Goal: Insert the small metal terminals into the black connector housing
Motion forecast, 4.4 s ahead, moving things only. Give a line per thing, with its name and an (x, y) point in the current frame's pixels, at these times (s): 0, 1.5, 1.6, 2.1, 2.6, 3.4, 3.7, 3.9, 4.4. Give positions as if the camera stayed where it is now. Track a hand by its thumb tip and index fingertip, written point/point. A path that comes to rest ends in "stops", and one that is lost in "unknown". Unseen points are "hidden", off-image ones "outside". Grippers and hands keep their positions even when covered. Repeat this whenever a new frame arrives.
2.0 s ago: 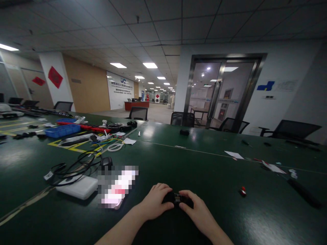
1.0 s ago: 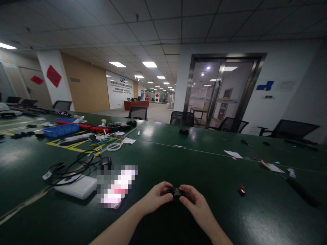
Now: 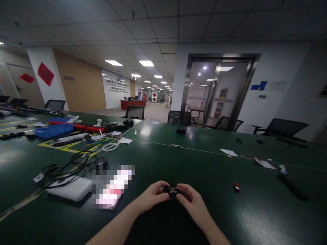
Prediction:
small metal terminal: (173, 191) (173, 191) (173, 192) (174, 193) (173, 193) (173, 191) (173, 190) (175, 190) (184, 183)
right hand: (178, 195)/(176, 186) (178, 195)/(175, 193) (177, 196)/(174, 190) (176, 197)/(173, 190) (175, 198)/(172, 194) (176, 197)/(172, 195) (176, 197)/(173, 195) (178, 193)/(175, 191) (186, 185)/(183, 181)

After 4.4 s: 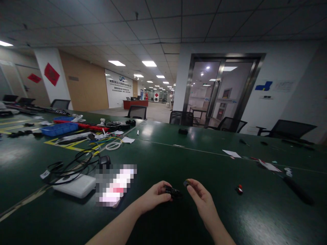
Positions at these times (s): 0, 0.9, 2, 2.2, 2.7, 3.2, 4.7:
small metal terminal: (185, 184) (194, 179) (195, 179) (195, 179) (180, 189) (176, 192) (176, 190)
right hand: (188, 185)/(185, 181) (197, 182)/(196, 178) (198, 181)/(197, 177) (197, 181)/(197, 177) (182, 191)/(179, 187) (178, 195)/(176, 193) (181, 196)/(179, 185)

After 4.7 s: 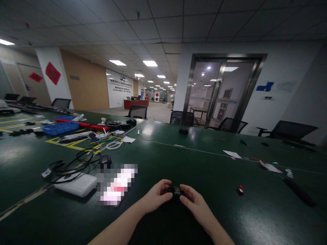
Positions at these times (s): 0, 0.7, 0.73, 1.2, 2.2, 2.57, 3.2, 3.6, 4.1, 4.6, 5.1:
small metal terminal: (177, 190) (177, 190) (177, 190) (176, 191) (175, 191) (176, 191) (175, 191) (176, 193) (177, 193) (181, 189) (187, 184)
right hand: (182, 197)/(180, 186) (181, 196)/(179, 185) (181, 196)/(179, 185) (180, 195)/(178, 187) (180, 194)/(176, 188) (180, 194)/(176, 189) (180, 194)/(176, 189) (177, 197)/(175, 190) (178, 197)/(175, 193) (182, 192)/(180, 187) (187, 188)/(186, 182)

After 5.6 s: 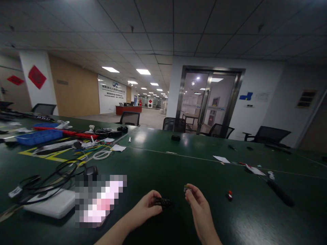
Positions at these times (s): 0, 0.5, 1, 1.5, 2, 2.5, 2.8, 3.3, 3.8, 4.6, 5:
small metal terminal: (186, 189) (195, 186) (200, 184) (198, 185) (196, 185) (187, 187) (180, 191) (168, 202) (166, 205) stops
right hand: (188, 191)/(187, 185) (197, 187)/(196, 183) (203, 186)/(203, 182) (202, 187)/(201, 182) (198, 187)/(198, 183) (190, 190)/(190, 184) (181, 194)/(180, 189) (168, 205)/(167, 200) (167, 209)/(165, 204) (170, 202)/(165, 202) (167, 206)/(165, 204)

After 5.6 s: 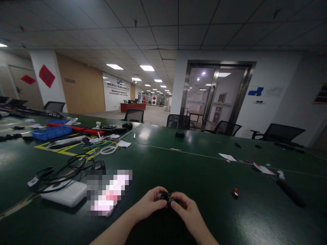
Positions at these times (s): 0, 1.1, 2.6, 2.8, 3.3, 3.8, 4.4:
black connector housing: (169, 199) (169, 195) (170, 194) (171, 193) (171, 192) (169, 199) (170, 199)
small metal terminal: (170, 199) (170, 193) (171, 192) (172, 192) (171, 192) (170, 198) (171, 198)
left hand: (168, 204)/(170, 195) (167, 200)/(169, 190) (165, 198)/(168, 188) (165, 197)/(168, 188) (165, 198)/(169, 186) (165, 201)/(167, 195) (163, 200)/(165, 202)
right hand: (172, 201)/(170, 200) (174, 201)/(173, 190) (175, 197)/(174, 191) (175, 197)/(174, 191) (175, 195)/(173, 191) (172, 204)/(171, 192) (173, 207)/(170, 196)

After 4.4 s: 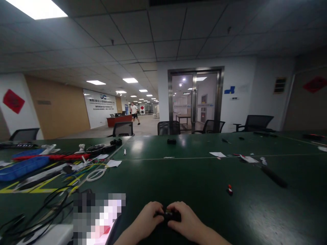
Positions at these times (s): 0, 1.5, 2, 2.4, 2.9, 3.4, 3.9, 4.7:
small metal terminal: (169, 214) (167, 213) (167, 214) (167, 213) (171, 203) (180, 192) (186, 190) (186, 191)
left hand: (161, 219)/(164, 221) (160, 220)/(163, 207) (160, 220)/(162, 206) (160, 220)/(162, 207) (160, 220)/(162, 207) (161, 224)/(166, 212) (161, 224)/(167, 212) (165, 220)/(167, 208)
right hand: (171, 225)/(167, 212) (170, 216)/(166, 211) (170, 219)/(166, 212) (169, 217)/(166, 213) (172, 204)/(170, 200) (181, 193)/(180, 189) (189, 189)/(186, 186) (189, 192)/(187, 189)

